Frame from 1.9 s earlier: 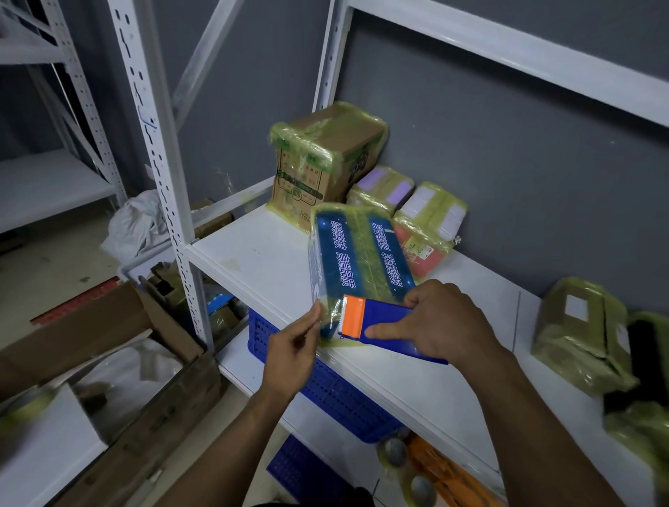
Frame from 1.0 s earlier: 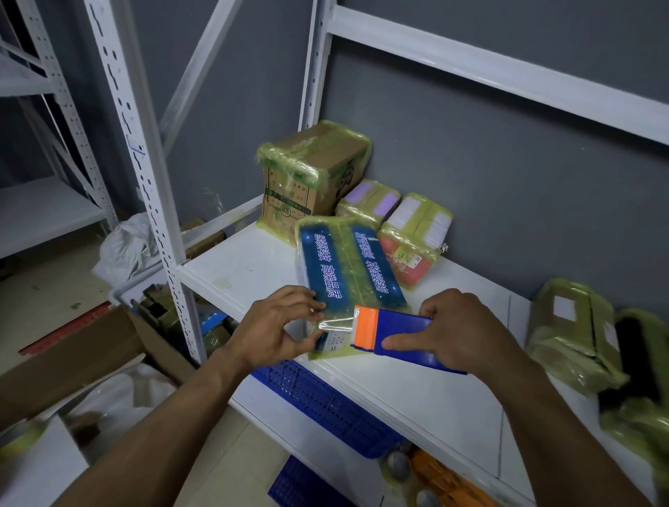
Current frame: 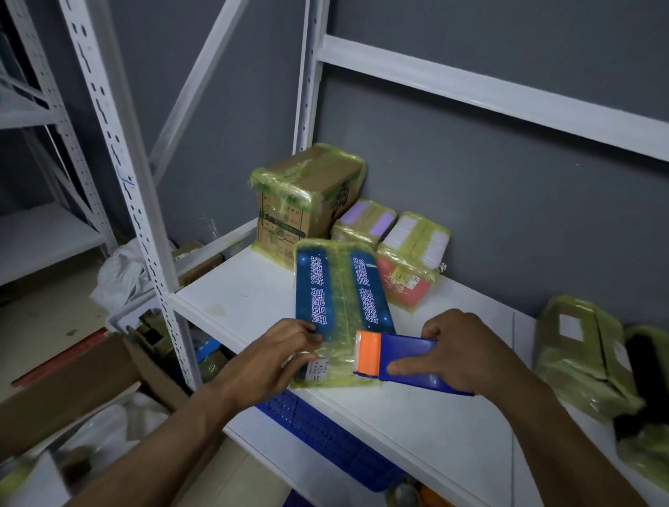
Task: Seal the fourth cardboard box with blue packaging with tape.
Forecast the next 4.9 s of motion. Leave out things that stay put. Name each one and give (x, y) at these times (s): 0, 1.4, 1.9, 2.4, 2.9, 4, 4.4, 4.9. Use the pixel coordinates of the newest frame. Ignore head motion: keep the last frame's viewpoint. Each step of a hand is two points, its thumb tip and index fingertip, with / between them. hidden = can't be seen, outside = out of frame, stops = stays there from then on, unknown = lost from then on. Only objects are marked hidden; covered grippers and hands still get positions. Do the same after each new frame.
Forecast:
blue and orange tape dispenser: (405, 360) (415, 369) (411, 368) (418, 371) (414, 370) (394, 387) (380, 381) (375, 380)
blue printed cardboard box: (339, 303) (335, 305) (332, 304) (322, 309) (320, 307) (306, 312) stops
left hand: (312, 354)/(319, 340) (349, 357)/(345, 342) (349, 357)/(355, 343) (321, 366)/(336, 348) (353, 361)/(347, 348) (325, 380)/(317, 353) (318, 369)/(324, 352) (314, 365)/(321, 351)
right hand: (389, 368)/(424, 354) (391, 373)/(425, 365) (391, 369)/(424, 360) (398, 373)/(428, 362) (395, 372)/(426, 366) (375, 390)/(407, 387) (361, 387)/(398, 379) (354, 385)/(393, 380)

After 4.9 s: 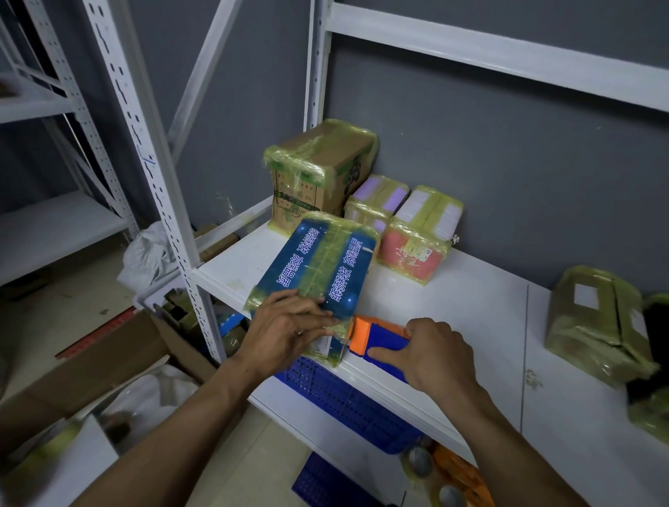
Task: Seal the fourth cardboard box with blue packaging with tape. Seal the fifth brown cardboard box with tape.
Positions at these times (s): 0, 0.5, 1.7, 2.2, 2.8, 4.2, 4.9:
blue and orange tape dispenser: (389, 345) (394, 349) (365, 325) (374, 304) (536, 324) (661, 372) (631, 316)
blue printed cardboard box: (318, 278) (313, 279) (245, 265) (258, 249) (228, 260) stops
small brown box with white labels: (599, 324) (599, 324) (599, 324) (599, 324) (599, 324) (572, 335) (542, 345)
left hand: (330, 331)/(337, 319) (331, 339)/(338, 324) (280, 314)/(263, 274) (273, 286)/(265, 252) (470, 295)/(474, 277) (524, 355)/(538, 354) (530, 334)/(528, 329)
right hand: (369, 350)/(406, 345) (370, 349)/(409, 345) (356, 316)/(387, 338) (369, 289)/(380, 318) (531, 306)/(527, 339) (648, 364)/(644, 383) (625, 316)/(631, 341)

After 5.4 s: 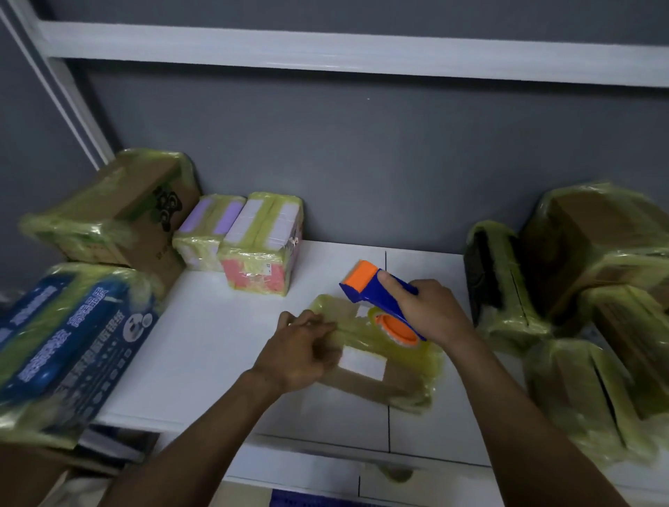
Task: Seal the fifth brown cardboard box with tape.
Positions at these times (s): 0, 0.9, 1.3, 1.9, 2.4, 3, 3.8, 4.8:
blue and orange tape dispenser: (387, 300) (369, 328) (379, 328) (378, 331) (363, 323) (360, 332) (359, 337) (308, 341)
small brown box with white labels: (374, 353) (369, 373) (369, 373) (369, 373) (369, 373) (369, 373) (369, 373) (322, 374)
left hand: (338, 351)/(338, 326) (312, 317)/(327, 340) (322, 323)/(334, 317) (327, 323)/(336, 322) (280, 322)/(289, 319) (255, 347)/(263, 346) (301, 360)/(290, 352) (256, 353)/(263, 335)
right hand: (382, 274)/(408, 312) (363, 313)/(374, 324) (373, 316)/(378, 320) (378, 321)/(379, 321) (353, 310)/(374, 313) (337, 329)/(380, 321) (335, 330)/(377, 325) (303, 342)/(299, 312)

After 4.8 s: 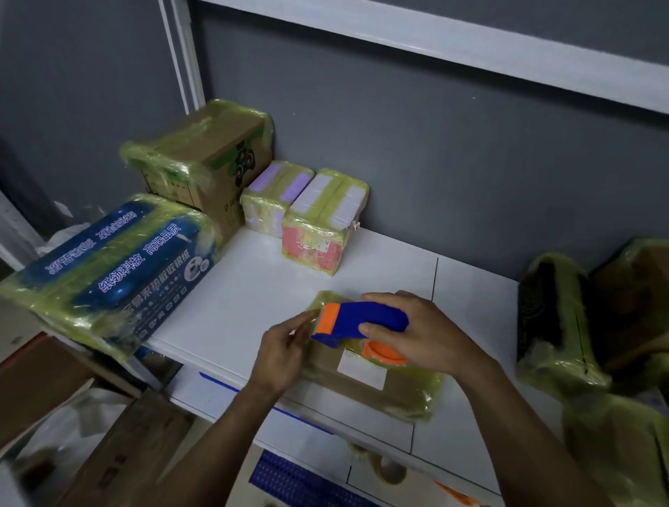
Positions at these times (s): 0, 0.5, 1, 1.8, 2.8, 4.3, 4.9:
blue and orange tape dispenser: (366, 325) (368, 324) (393, 325) (364, 323) (376, 333) (379, 335) (350, 323)
small brown box with white labels: (369, 361) (369, 360) (372, 360) (339, 351) (339, 352) (324, 343) (301, 328)
left hand: (308, 322)/(318, 308) (305, 329)/(319, 311) (305, 328)/(318, 313) (300, 322)/(309, 308) (298, 336)/(305, 318) (293, 332)/(304, 312) (293, 323)/(308, 299)
right hand: (363, 325)/(361, 295) (370, 329)/(372, 302) (389, 328)/(394, 306) (357, 333)/(373, 302) (369, 345)/(380, 319) (374, 343)/(378, 312) (348, 329)/(356, 296)

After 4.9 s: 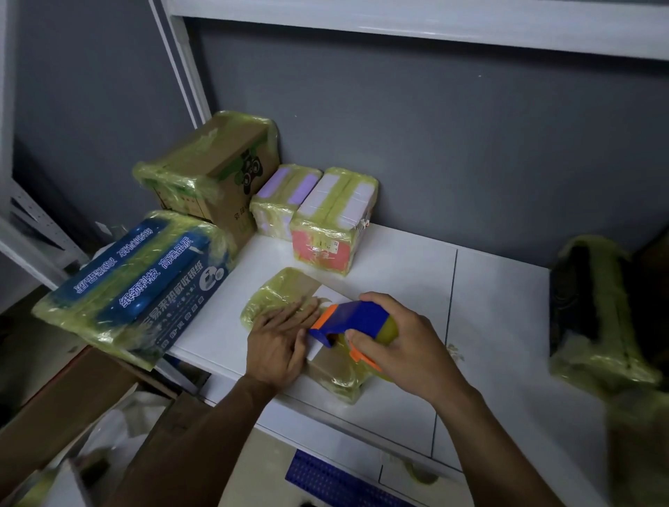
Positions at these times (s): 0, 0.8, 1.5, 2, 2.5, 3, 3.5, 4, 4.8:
blue and orange tape dispenser: (355, 327) (382, 350) (381, 354) (404, 371) (402, 372) (397, 372) (422, 405) (435, 422) (443, 444)
small brown box with white labels: (311, 332) (318, 333) (319, 328) (325, 326) (325, 322) (328, 319) (335, 319) (338, 320) (341, 320)
left hand: (304, 327)/(318, 303) (306, 325)/(322, 312) (324, 328)/(340, 314) (322, 325)/(341, 317) (348, 343)/(360, 320) (367, 381)/(363, 326) (364, 375)/(363, 327) (365, 374)/(366, 330) (395, 382)/(374, 329)
right hand: (353, 334)/(362, 298) (377, 364)/(386, 327) (376, 369)/(388, 329) (399, 388)/(409, 354) (405, 396)/(401, 358) (386, 385)/(382, 341) (414, 418)/(416, 363) (426, 439)/(434, 375) (434, 470)/(433, 398)

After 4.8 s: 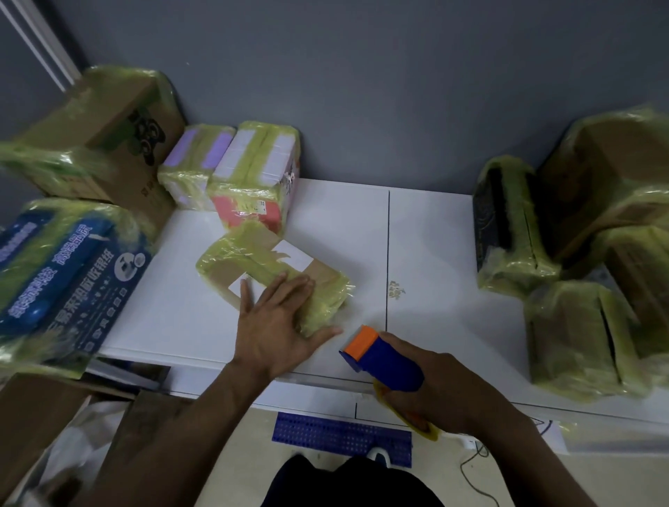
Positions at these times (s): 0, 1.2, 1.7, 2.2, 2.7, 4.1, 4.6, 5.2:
blue and orange tape dispenser: (386, 369) (350, 344) (351, 329) (376, 306) (439, 290) (427, 336) (424, 344) (406, 331)
small brown box with white labels: (274, 279) (271, 277) (266, 274) (264, 269) (353, 283) (360, 243) stops
left hand: (336, 326)/(311, 282) (321, 312)/(306, 297) (317, 303)/(303, 283) (314, 274)/(301, 255) (385, 325)/(383, 292) (381, 278)/(388, 283) (383, 302)/(392, 296) (355, 278)/(369, 290)
right hand: (380, 393)/(372, 331) (349, 374)/(342, 324) (354, 359)/(344, 298) (378, 333)/(367, 286) (436, 284)/(447, 270) (427, 342)/(425, 341) (423, 353)/(425, 349) (409, 341)/(407, 335)

